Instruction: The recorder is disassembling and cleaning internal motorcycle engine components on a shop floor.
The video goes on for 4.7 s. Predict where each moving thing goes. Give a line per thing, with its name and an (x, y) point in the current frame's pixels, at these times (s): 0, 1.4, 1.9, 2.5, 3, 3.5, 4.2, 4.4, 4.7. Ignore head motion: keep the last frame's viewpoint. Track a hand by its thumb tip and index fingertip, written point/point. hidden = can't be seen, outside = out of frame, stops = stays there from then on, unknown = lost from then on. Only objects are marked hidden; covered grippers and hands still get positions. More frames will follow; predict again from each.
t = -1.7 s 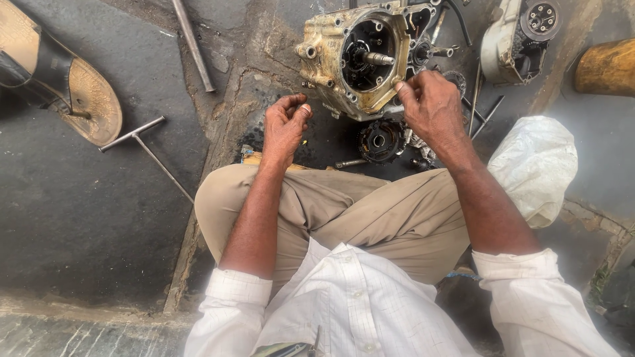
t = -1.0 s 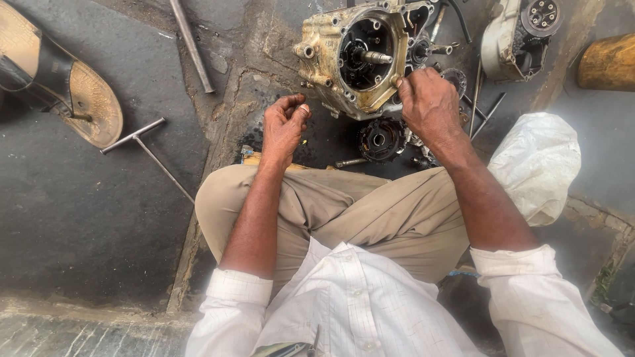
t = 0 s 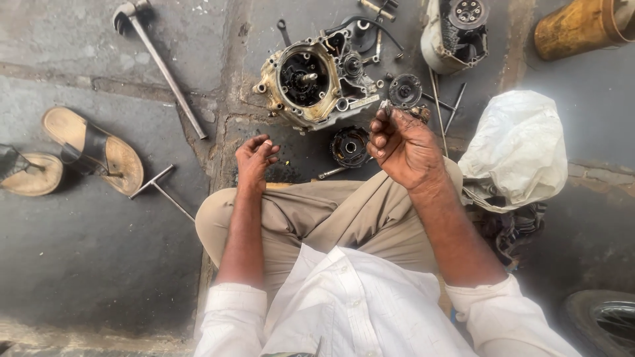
greasy white rag: hidden (398, 118) (412, 91) (334, 80) (313, 84) (325, 101) (338, 81) (335, 80) (328, 122)
left hand: (269, 141)/(267, 136) (301, 195)/(311, 178) (292, 185)/(279, 164) (331, 128)/(281, 77) (319, 122)/(273, 78) (324, 128)/(271, 80) (330, 129)/(270, 79) (329, 130)/(269, 78) (316, 115)/(270, 80)
right hand: (398, 111)/(386, 116) (411, 140)/(411, 118) (441, 91)/(438, 89) (336, 116)/(333, 109) (317, 103)/(315, 101) (335, 102)/(339, 98) (354, 72)/(346, 70) (350, 75)/(345, 73) (333, 135)/(327, 128)

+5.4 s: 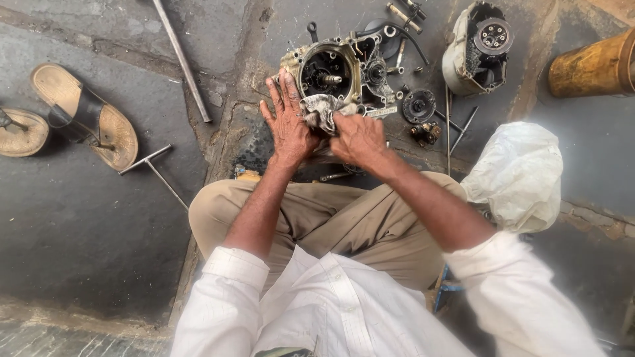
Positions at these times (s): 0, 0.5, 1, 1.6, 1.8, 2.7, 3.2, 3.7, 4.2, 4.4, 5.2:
greasy white rag: (325, 111) (354, 96) (308, 86) (305, 65) (331, 33) (352, 36) (376, 68) (375, 87) (375, 166) (401, 137) (386, 128)
left hand: (323, 118)/(284, 77) (336, 136)/(285, 77) (319, 125)/(289, 82) (338, 140)/(299, 82) (338, 138)/(289, 80) stops
right hand: (341, 128)/(343, 122) (356, 122)/(356, 115) (305, 105)/(309, 91) (324, 38)/(321, 39) (358, 32)/(348, 30) (363, 60)/(349, 49) (364, 99)/(372, 102) (373, 115)/(375, 97) (379, 156)/(390, 164) (400, 110)/(408, 102) (371, 99)/(374, 91)

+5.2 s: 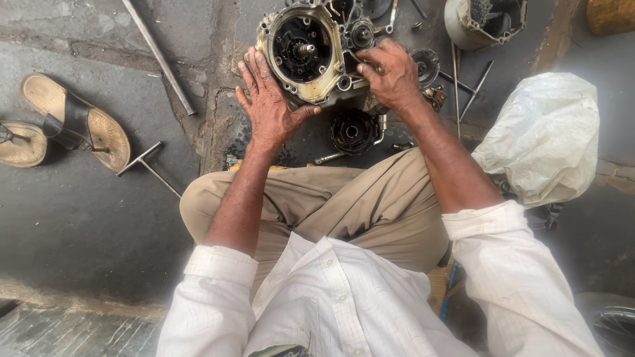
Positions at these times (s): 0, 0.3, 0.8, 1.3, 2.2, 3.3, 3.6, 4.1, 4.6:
greasy white rag: (377, 99) (375, 97) (373, 95) (372, 94) (377, 79) (463, 113) (470, 152) (460, 150) (450, 148)
left hand: (321, 112)/(259, 52) (321, 111)/(258, 50) (321, 112)/(258, 52) (321, 111)/(260, 50) (329, 106)/(268, 47) (428, 230)/(435, 176) (332, 135)/(324, 114) (279, 33)/(249, 19) (275, 24)/(254, 2)
right hand: (358, 65)/(361, 55) (366, 71)/(361, 55) (368, 68)/(363, 54) (372, 67)/(363, 56) (381, 71)/(377, 55) (500, 130)/(492, 129) (478, 163)/(489, 145) (420, 56)/(423, 44) (377, 58)/(379, 54)

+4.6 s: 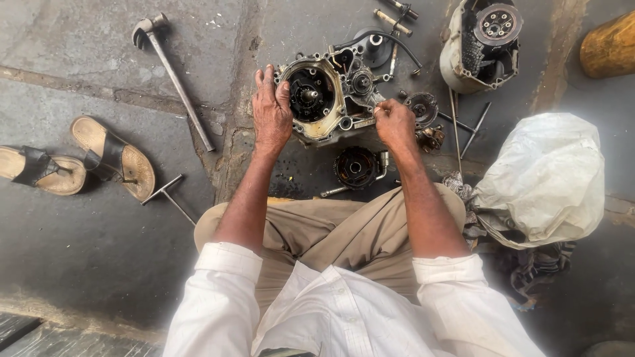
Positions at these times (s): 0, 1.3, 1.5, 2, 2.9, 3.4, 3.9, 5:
left hand: (285, 83)/(268, 65) (276, 90)/(261, 71) (276, 89)/(261, 70) (277, 90)/(262, 71) (277, 99)/(263, 78) (280, 94)/(263, 75) (277, 101)/(262, 82) (282, 80)/(268, 60)
right hand: (377, 108)/(381, 104) (363, 114)/(361, 96) (367, 117)/(360, 104) (360, 115)/(358, 104) (350, 112)/(354, 108) (350, 113)/(355, 111) (349, 117)/(355, 116) (349, 118)/(353, 118)

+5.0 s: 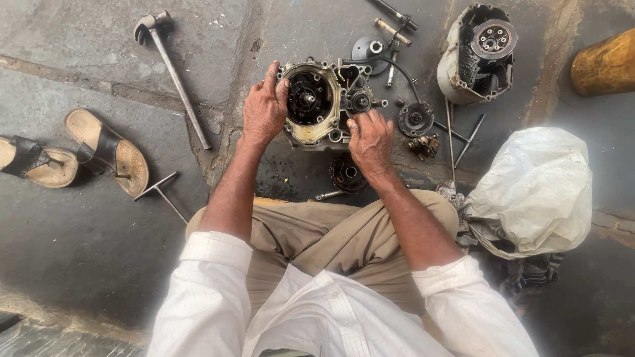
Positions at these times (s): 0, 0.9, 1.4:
open metal engine crankcase: (323, 103) (331, 87) (329, 88)
left hand: (285, 81)/(273, 61) (298, 60)/(295, 42) (299, 52)/(296, 41)

